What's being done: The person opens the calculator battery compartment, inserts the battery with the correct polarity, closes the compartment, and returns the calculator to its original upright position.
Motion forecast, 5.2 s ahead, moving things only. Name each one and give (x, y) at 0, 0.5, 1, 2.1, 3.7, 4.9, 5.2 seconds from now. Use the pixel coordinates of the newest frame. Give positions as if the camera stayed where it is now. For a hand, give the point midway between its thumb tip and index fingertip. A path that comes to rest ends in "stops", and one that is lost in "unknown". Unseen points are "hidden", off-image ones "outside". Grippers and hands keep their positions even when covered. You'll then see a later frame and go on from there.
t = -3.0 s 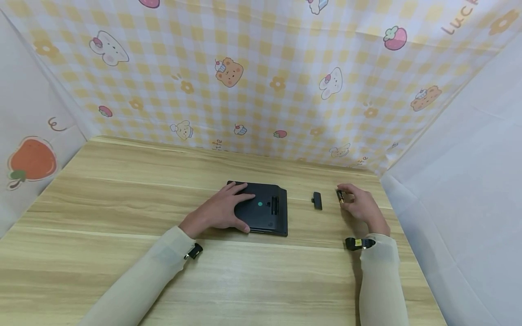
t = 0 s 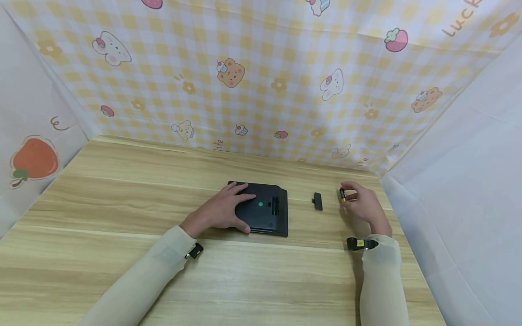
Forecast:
black and gold battery: (343, 194) (343, 193) (341, 191) (336, 190) (324, 191) (317, 192) (315, 192)
right hand: (341, 194) (341, 193) (340, 191) (332, 191) (320, 193) (314, 195) (311, 196)

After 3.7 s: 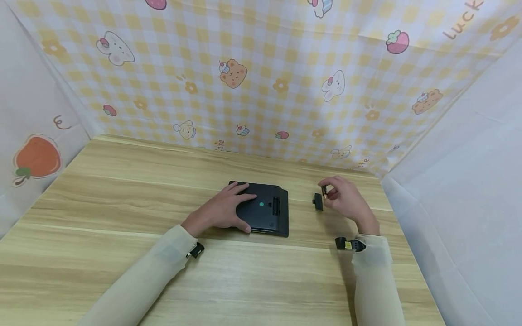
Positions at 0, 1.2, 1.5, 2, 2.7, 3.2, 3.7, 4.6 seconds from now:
black and gold battery: (325, 191) (318, 192) (315, 193) (313, 194) (307, 196) (301, 199) (295, 202) (289, 206)
right hand: (321, 194) (315, 195) (312, 196) (310, 197) (304, 199) (298, 201) (292, 204) (284, 208)

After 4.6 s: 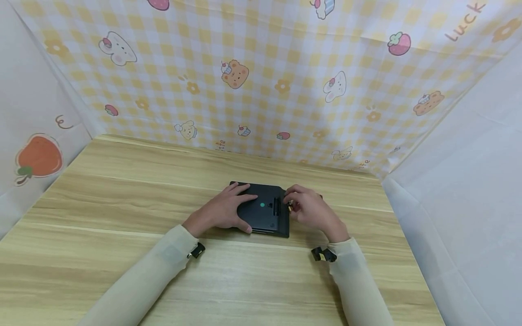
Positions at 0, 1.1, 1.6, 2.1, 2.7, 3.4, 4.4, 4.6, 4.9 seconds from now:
black and gold battery: (290, 206) (284, 206) (286, 204) (289, 200) (284, 196) (283, 193) (279, 196) (277, 199) (277, 201)
right hand: (285, 209) (278, 210) (276, 207) (276, 205) (278, 196) (277, 194) (273, 197) stops

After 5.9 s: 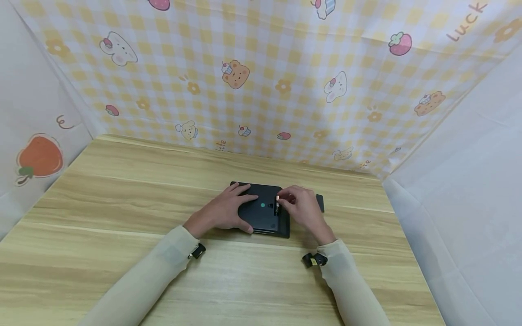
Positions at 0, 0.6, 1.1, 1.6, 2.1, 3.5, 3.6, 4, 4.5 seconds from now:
right hand: (275, 199) (273, 208) (273, 214) stops

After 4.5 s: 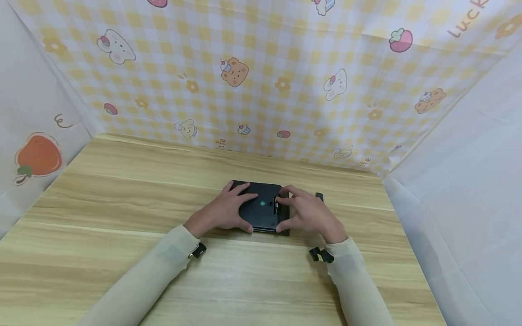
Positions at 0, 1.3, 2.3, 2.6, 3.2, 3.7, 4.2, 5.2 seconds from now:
right hand: (273, 214) (273, 207) (302, 198) (310, 196) stops

